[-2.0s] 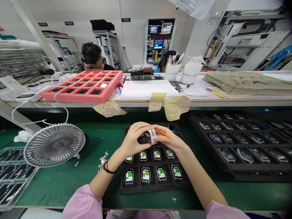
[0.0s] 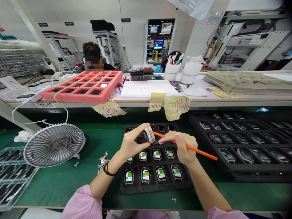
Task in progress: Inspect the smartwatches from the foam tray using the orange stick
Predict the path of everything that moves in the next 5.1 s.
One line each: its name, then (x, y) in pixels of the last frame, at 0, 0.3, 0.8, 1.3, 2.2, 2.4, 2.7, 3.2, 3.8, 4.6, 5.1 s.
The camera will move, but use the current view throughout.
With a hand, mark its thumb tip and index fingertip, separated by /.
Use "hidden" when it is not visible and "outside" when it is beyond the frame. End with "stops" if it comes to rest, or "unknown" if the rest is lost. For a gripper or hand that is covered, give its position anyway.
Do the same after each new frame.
orange stick: (185, 145) (188, 147) (187, 146) (165, 137) (169, 132) (172, 131) (178, 131) (188, 136) (148, 152) (155, 137) (160, 122)
silver smartwatch: (148, 135) (149, 136) (149, 136) (148, 136) (147, 132) (143, 129) (148, 130) (165, 139) (166, 142) hidden hidden
silver smartwatch: (151, 133) (153, 135) (153, 135) (153, 133) (155, 131) (156, 130) (163, 128) (179, 139) stops
silver smartwatch: (129, 159) (129, 159) (129, 159) (129, 159) (129, 159) (129, 159) (129, 159) (130, 158) (131, 157) (130, 154) (143, 127)
silver smartwatch: (143, 156) (143, 156) (143, 156) (143, 156) (143, 156) (143, 156) (143, 156) (143, 156) (143, 156) (144, 142) (153, 129)
left hand: (149, 140)/(151, 126) (150, 141)/(152, 127) (149, 140)/(153, 127) (148, 139)/(152, 129) (152, 139)/(149, 126) (148, 136)/(144, 122) (149, 137)/(149, 125) (169, 143)/(164, 134) (135, 159)/(132, 152) (132, 162)/(135, 150) (145, 128)/(144, 120)
right hand: (175, 136)/(160, 142) (178, 138)/(162, 145) (174, 137)/(161, 147) (148, 139)/(161, 137) (155, 130)/(166, 133) (157, 128)/(169, 133) (164, 127)/(176, 132) (176, 133)/(186, 136) (144, 150)/(144, 153) (144, 137)/(142, 137) (154, 122)/(151, 123)

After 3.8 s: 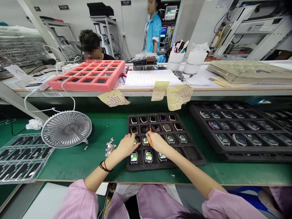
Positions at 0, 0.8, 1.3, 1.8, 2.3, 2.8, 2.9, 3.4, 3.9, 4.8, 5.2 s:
orange stick: (151, 137) (157, 123) (163, 109) (163, 111) (163, 111) (165, 109) (166, 108) (166, 109) (165, 109) stops
silver smartwatch: (135, 141) (135, 138) (148, 112) (145, 112) (145, 112) (145, 111) (146, 110) (146, 109) (145, 110) (145, 110) (143, 113)
silver smartwatch: (146, 141) (147, 127) (156, 114) (154, 113) (155, 114) (157, 112) (159, 110) (157, 110) (156, 111) (155, 112) (158, 115)
left hand: (138, 143)/(135, 138) (136, 144)/(138, 135) (149, 113)/(147, 107) (147, 110)/(146, 109) (148, 110)/(147, 110) (148, 112)/(147, 109) (149, 118)/(147, 107) (150, 118)/(148, 107) (147, 110)/(146, 107) (149, 114)/(146, 108) (146, 108)/(145, 112)
right hand: (147, 135)/(147, 138) (147, 123)/(145, 123) (157, 108)/(154, 110) (155, 113)/(153, 110) (155, 112)/(153, 111) (157, 112)/(155, 109) (159, 117)/(157, 107) (156, 118)/(156, 107) (156, 114)/(155, 107) (154, 115)/(153, 108) (156, 110)/(155, 112)

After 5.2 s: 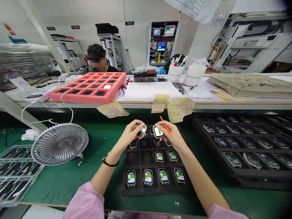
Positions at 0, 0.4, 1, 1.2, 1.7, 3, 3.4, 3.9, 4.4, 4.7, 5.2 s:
orange stick: (165, 125) (165, 125) (164, 125) (164, 126) (166, 126) (166, 125) (165, 125) (168, 123) (165, 127) (158, 131) (164, 134)
silver smartwatch: (142, 130) (143, 127) (143, 128) (144, 126) (142, 129) (142, 129) (144, 125) (144, 127) (149, 132) (147, 134) (151, 137)
silver smartwatch: (158, 131) (156, 129) (155, 130) (154, 129) (158, 131) (158, 129) (155, 126) (161, 128) (157, 131) (151, 131) (155, 136)
left hand: (146, 123)/(144, 126) (146, 125)/(145, 122) (145, 125)/(145, 122) (147, 129)/(145, 120) (144, 123)/(144, 125) (144, 123)/(145, 125) (147, 129)/(145, 119) (146, 125)/(146, 121) (153, 138)/(151, 126) (150, 137)/(152, 129) (155, 141)/(156, 129)
right hand: (156, 125)/(155, 127) (156, 127)/(154, 125) (156, 126)/(153, 125) (154, 132)/(153, 124) (156, 126)/(155, 126) (156, 126)/(155, 124) (156, 131)/(154, 121) (158, 124)/(157, 124) (156, 124)/(153, 126) (149, 132)/(147, 124) (154, 137)/(147, 130)

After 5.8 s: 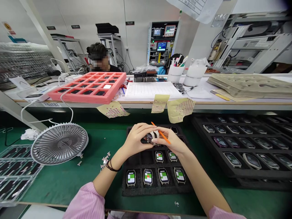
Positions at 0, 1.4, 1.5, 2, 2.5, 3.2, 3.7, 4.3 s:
orange stick: (161, 133) (186, 139) (188, 139) (188, 139) (188, 140) (188, 141) (186, 144) (191, 143)
right hand: (151, 142)/(149, 132) (187, 128)/(170, 142) (191, 128)/(172, 142) (191, 128)/(172, 142) (192, 129)/(172, 143) (187, 130)/(169, 143) (184, 133)/(166, 146) (189, 131)/(171, 144)

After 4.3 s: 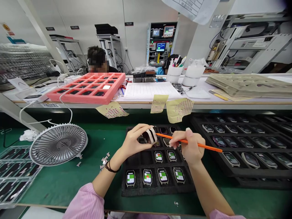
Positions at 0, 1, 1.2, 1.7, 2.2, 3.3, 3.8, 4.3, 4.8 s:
orange stick: (189, 142) (179, 136) (168, 141) (171, 145) (169, 144) (157, 150) (159, 155) (161, 159) (156, 160)
silver smartwatch: (150, 136) (145, 137) (148, 141) (151, 143) (131, 150) hidden (134, 159) stops
silver smartwatch: (154, 135) (152, 137) (154, 143) (159, 144) (155, 145) (145, 154) (142, 148) (146, 148) (145, 148)
left hand: (151, 141)/(155, 129) (151, 142)/(152, 130) (152, 148)/(156, 137) (160, 154)/(154, 124) (137, 157)/(137, 143) (149, 159)/(148, 147) (143, 146)/(144, 140) (144, 148)/(147, 143) (142, 146)/(148, 148)
right hand: (187, 131)/(170, 144) (172, 129)/(163, 135) (156, 141)/(164, 143) (160, 142)/(169, 148) (158, 141)/(168, 147) (146, 149)/(154, 154) (144, 157)/(156, 163) (153, 154)/(149, 160) (148, 157)/(147, 164)

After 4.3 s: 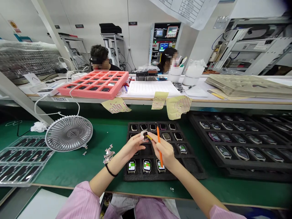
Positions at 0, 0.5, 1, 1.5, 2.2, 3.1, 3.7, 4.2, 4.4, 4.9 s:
orange stick: (160, 147) (155, 148) (158, 148) (174, 146) (175, 146) (172, 129) (165, 121) (165, 123) stops
silver smartwatch: (146, 137) (146, 137) (149, 139) (144, 148) hidden (147, 149) stops
silver smartwatch: (158, 148) (158, 148) (158, 148) (158, 148) (159, 149) (152, 127) (147, 122) (147, 122) (148, 123) (146, 120)
silver smartwatch: (171, 148) (171, 148) hidden hidden (169, 148) (163, 130) (155, 125) (155, 125) (156, 126) (159, 126)
left hand: (145, 137)/(147, 134) (143, 135)/(148, 138) (148, 138)/(152, 142) (150, 155)/(149, 144) (157, 155)/(158, 147) (156, 130)/(155, 123) (152, 123)/(151, 121) (150, 122)/(151, 121) (149, 121)/(151, 121) (146, 134)/(149, 117)
right hand: (152, 143)/(148, 148) (148, 146)/(147, 151) (154, 147)/(150, 152) (166, 144)/(171, 151) (170, 142)/(168, 143) (164, 131)/(161, 125) (157, 122)/(154, 120) (157, 124)/(154, 121) (156, 124)/(154, 122) (159, 133)/(157, 121)

